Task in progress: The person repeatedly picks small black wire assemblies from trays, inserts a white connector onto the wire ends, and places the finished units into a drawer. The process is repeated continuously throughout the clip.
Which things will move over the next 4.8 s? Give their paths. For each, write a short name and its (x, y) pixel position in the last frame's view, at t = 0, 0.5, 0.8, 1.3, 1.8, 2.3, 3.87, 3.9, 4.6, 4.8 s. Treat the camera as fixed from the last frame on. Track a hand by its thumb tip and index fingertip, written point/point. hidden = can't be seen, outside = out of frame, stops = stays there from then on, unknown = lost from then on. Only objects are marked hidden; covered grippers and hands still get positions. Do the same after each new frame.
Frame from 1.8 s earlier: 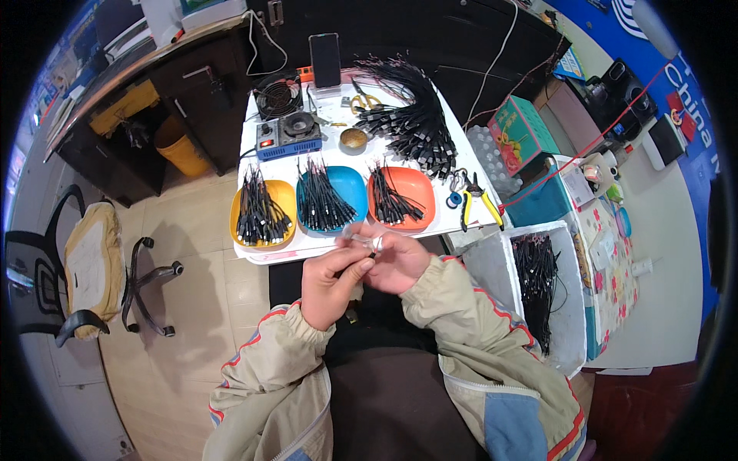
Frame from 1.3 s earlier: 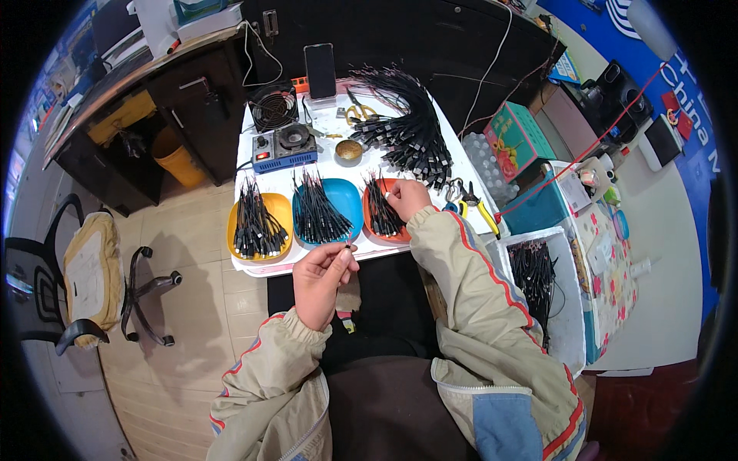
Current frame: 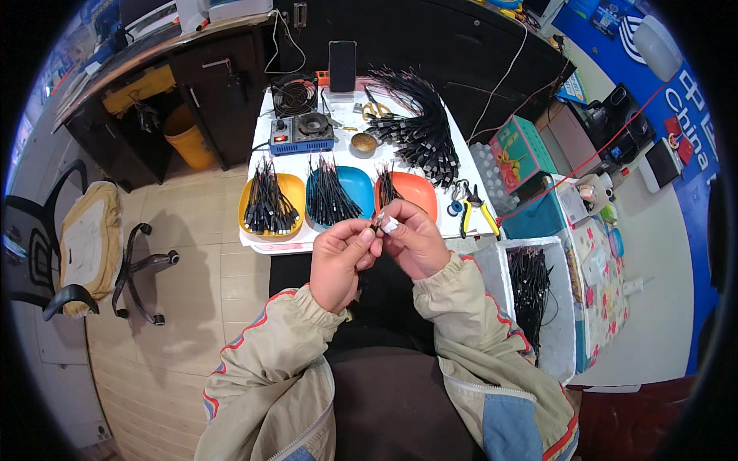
black cable bundle: (367, 240) (360, 243) (356, 245) (367, 229) (341, 251) (346, 263) (367, 244) (368, 244) (369, 247) (374, 246)
long black USB cable: hidden hidden (451, 162) (423, 250) (360, 239) (360, 235) hidden hidden hidden hidden
left hand: (368, 231)/(377, 226) (364, 233)/(372, 237) (360, 234)/(367, 237) (371, 199)/(380, 205) (346, 225)/(357, 223) (347, 230)/(360, 230) (366, 237)/(378, 240) (366, 237)/(378, 240) (370, 245)/(381, 244) (372, 249)/(384, 246)
right hand: (388, 223)/(383, 218) (383, 208)/(373, 206) (452, 145)/(459, 149) (412, 221)/(414, 218) (368, 241)/(362, 236) (384, 219)/(382, 211) (387, 230)/(379, 227) (389, 231)/(380, 227) (398, 236)/(382, 229) (396, 235)/(386, 228)

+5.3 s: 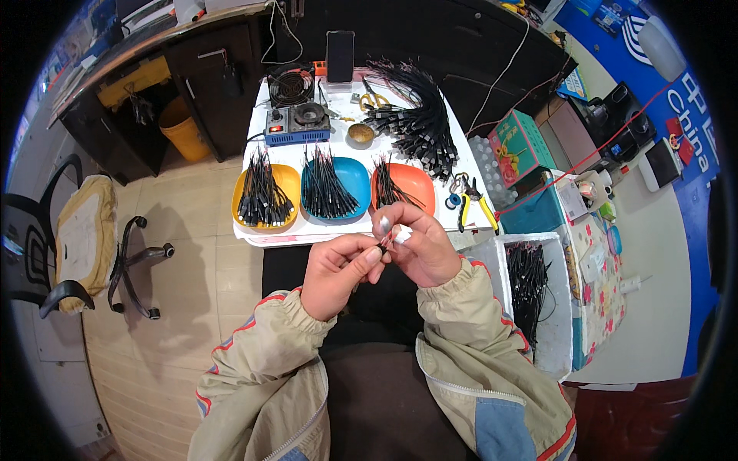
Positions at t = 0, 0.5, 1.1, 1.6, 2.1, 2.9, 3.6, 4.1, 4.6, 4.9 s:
black cable bundle: (376, 250) (381, 250) (379, 252) (368, 255) (355, 257) (369, 259) (368, 268) (371, 262) (371, 267) (367, 280)
left hand: (375, 253)/(386, 251) (378, 255)/(388, 254) (378, 253)/(388, 257) (370, 257)/(378, 262) (359, 256)/(366, 264) (366, 264)/(367, 261) (373, 274)/(373, 269) (370, 273)/(370, 264) (372, 275)/(371, 266) (365, 283)/(373, 287)
right hand: (394, 230)/(382, 220) (394, 236)/(381, 231) (386, 236)/(373, 228) (389, 227)/(387, 237) (412, 210)/(413, 206) (390, 260)/(386, 253) (394, 273)/(394, 255) (385, 264)/(388, 255) (385, 269)/(389, 259) (384, 279)/(381, 262)

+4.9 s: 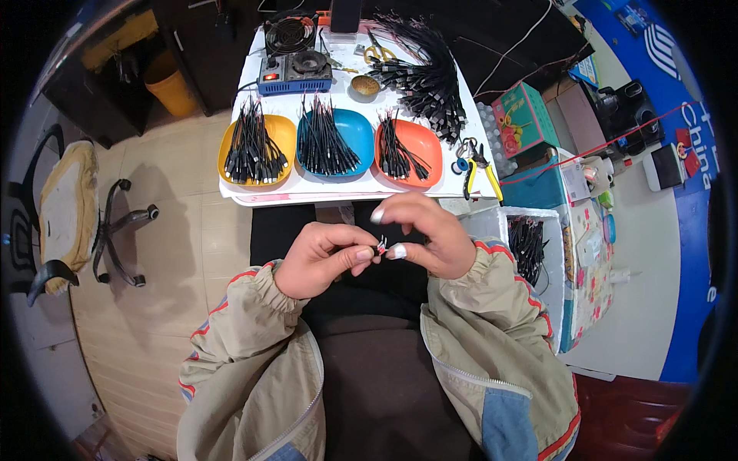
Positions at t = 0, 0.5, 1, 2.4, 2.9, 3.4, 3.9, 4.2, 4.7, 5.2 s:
black cable bundle: (371, 249) (370, 251) (359, 253) (354, 245) (361, 248) (380, 261) (370, 243) (368, 216) (314, 127) (294, 167)
left hand: (369, 252)/(377, 256) (363, 253)/(370, 247) (352, 252)/(359, 248) (354, 244)/(362, 237) (358, 249)/(368, 244) (372, 260)/(386, 259) (369, 248)/(376, 243) (369, 219)/(372, 212) (369, 82)/(370, 77) (356, 94)/(356, 93)
right hand: (391, 248)/(388, 229) (404, 240)/(403, 230) (377, 258)/(379, 239) (384, 247)/(388, 229) (389, 251)/(383, 239) (393, 268)/(399, 254) (383, 248)/(388, 234) (394, 210)/(390, 203) (344, 242)/(340, 241) (342, 245)/(336, 244)

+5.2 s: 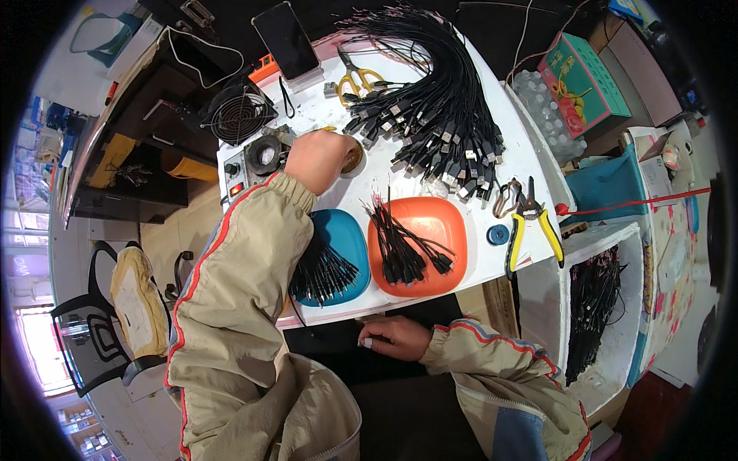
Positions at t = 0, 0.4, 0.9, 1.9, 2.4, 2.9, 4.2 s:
black cable bundle: (300, 277) (291, 279) (259, 276) (254, 279) (329, 350) (662, 381) hidden
left hand: (345, 155)/(347, 151) (336, 138)/(335, 133) (256, 160)/(257, 153) (258, 151)/(259, 146) (310, 335)/(314, 322) (367, 359)/(361, 303) (356, 338)/(365, 330)
right hand: (367, 345)/(364, 340) (366, 342)/(362, 337) (367, 340)/(363, 335) (365, 339)/(360, 334) (336, 372)/(332, 335) (633, 425)/(627, 420) (617, 272)/(632, 264)

